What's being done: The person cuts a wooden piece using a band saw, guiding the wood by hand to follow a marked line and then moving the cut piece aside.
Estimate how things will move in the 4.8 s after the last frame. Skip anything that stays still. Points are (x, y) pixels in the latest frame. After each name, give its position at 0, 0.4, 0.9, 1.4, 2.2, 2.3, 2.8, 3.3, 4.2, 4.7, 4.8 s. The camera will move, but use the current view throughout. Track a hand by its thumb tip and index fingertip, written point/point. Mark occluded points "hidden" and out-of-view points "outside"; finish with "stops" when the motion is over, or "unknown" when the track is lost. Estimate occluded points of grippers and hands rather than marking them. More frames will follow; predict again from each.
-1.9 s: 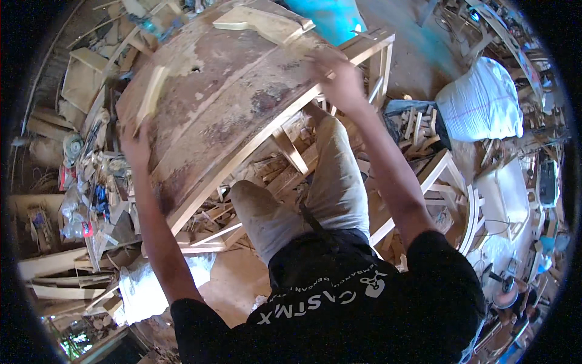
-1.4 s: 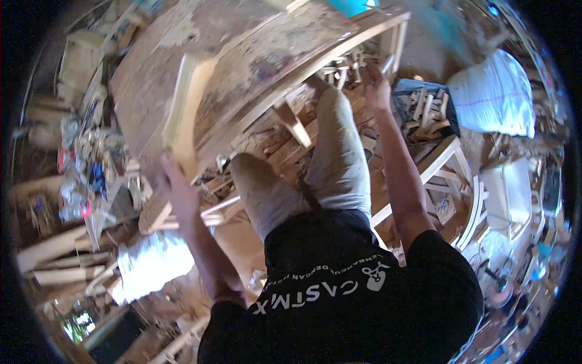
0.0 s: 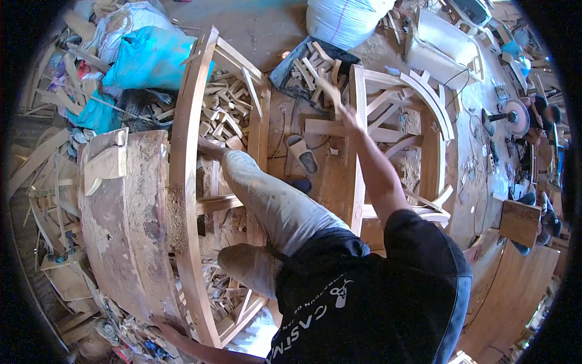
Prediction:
narrow curved wood piece: (327, 88) (308, 74) (308, 74) hidden hidden hidden hidden hidden hidden hidden hidden
wide wood block with a wavy edge: (106, 164) (106, 164) (106, 164) (106, 164) (137, 207) (140, 211) (152, 269) (143, 262) (134, 253) stops
left hand: (150, 319)/(151, 324) (157, 327)/(159, 331) (147, 309)/(151, 314) (162, 320)/(172, 322) (166, 302)/(148, 309) (195, 272)/(155, 268) (121, 282)/(118, 272) (108, 240)/(99, 240) (104, 232)/(97, 234) stops
right hand: (338, 107)/(341, 110) (331, 122)/(339, 118) (330, 133)/(333, 129) (132, 179)/(111, 144) (171, 182)/(168, 185) (180, 219)/(178, 198) (188, 230)/(166, 213) (190, 280)/(149, 262) (169, 275)/(126, 254) stops

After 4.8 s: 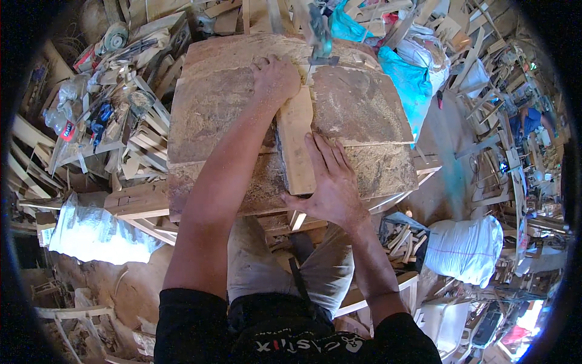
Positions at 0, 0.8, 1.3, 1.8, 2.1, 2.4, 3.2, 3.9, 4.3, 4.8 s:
wide wood block with a wavy edge: (296, 135) (295, 128) (295, 127) (303, 129) (307, 129) (309, 127) (309, 124) (310, 122) stops
left hand: (288, 73)/(281, 60) (291, 71)/(283, 58) (290, 71)/(284, 57) (293, 72)/(285, 57) (295, 74)/(287, 58) (296, 71)/(287, 58) (297, 66)/(288, 57) (298, 66)/(287, 56) (295, 62)/(288, 54) (296, 61)/(290, 56)
right hand: (286, 196)/(313, 136) (280, 189)/(309, 133) (283, 187)/(308, 128) (299, 191)/(315, 130) (309, 191)/(320, 129) (309, 190)/(324, 128) (313, 186)/(322, 124) (313, 183)/(322, 121) stops

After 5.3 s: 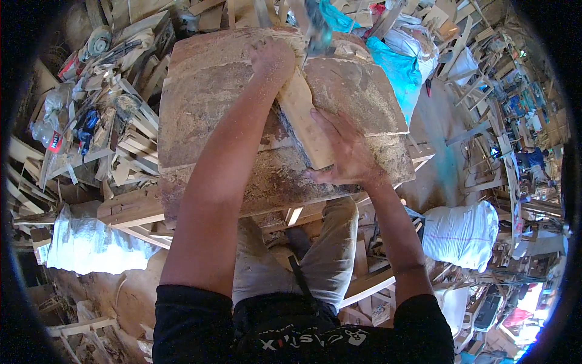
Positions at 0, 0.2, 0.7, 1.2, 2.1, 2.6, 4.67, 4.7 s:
wide wood block with a wavy edge: (300, 111) (300, 110) (299, 107) (298, 105) (297, 102) (296, 99) (288, 90) (292, 90)
left hand: (283, 51)/(275, 46) (283, 51)/(275, 46) (282, 49)/(275, 44) (282, 48)/(274, 43) (281, 48)/(276, 42) (280, 46)/(274, 39) stops
right hand: (309, 176)/(317, 111) (309, 175)/(317, 110) (309, 169)/(315, 108) (308, 169)/(315, 106) (306, 166)/(315, 104) (306, 160)/(312, 100) (300, 152)/(308, 94) (300, 152)/(307, 93)

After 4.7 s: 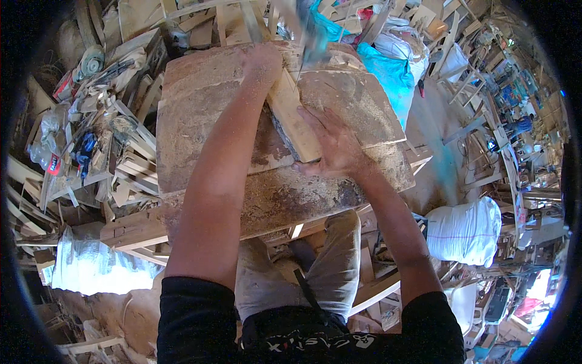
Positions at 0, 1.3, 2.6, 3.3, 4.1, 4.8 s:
left hand: (271, 55)/(266, 49) (279, 65)/(270, 59) (286, 62)/(277, 61) (286, 59)/(273, 60) stops
right hand: (299, 168)/(303, 109) (295, 161)/(302, 106) (317, 108)/(321, 107) (316, 104)/(321, 105) (314, 101)/(320, 100) (313, 99)/(318, 98)

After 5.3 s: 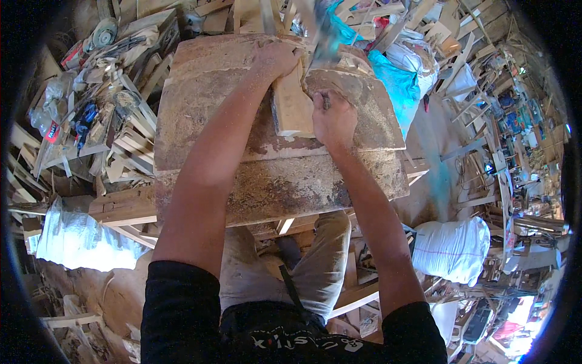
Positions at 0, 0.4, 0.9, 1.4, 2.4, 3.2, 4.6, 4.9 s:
wide wood block with a wavy edge: (290, 92) (289, 90) (288, 87) (289, 86) (288, 82) (281, 80) (294, 81) (293, 81)
left hand: (300, 49)/(286, 48) (303, 50)/(292, 46) (302, 49)/(292, 45) (304, 48)/(297, 41) (308, 48)/(297, 45) (299, 42)/(291, 37) (290, 77)/(285, 62) (289, 78)/(283, 63)
right hand: (318, 95)/(321, 92) (324, 100)/(321, 91) (320, 102)/(320, 90) (319, 102)/(321, 88) (318, 97)/(317, 81) (306, 97)/(318, 79) (297, 68)/(299, 53) (296, 67)/(297, 61)

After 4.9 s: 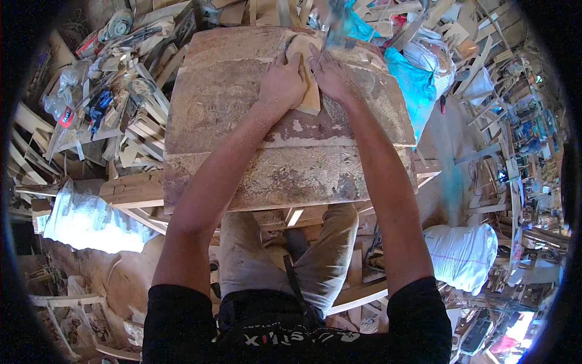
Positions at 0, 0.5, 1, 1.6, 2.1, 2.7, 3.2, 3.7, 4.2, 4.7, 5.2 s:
left hand: (302, 70)/(296, 55) (303, 67)/(299, 54) (300, 66)/(299, 52) (304, 63)/(302, 52) (304, 65)/(301, 58) (303, 62)/(300, 51) (300, 63)/(298, 54) (302, 61)/(300, 54) (299, 60)/(299, 50) (304, 60)/(303, 46) (301, 55)/(301, 49)
right hand: (310, 60)/(311, 54) (311, 57)/(314, 48) (308, 58)/(313, 43) (310, 55)/(315, 44) (309, 56)/(312, 42) (305, 54)/(313, 52) (305, 54)/(309, 39) stops

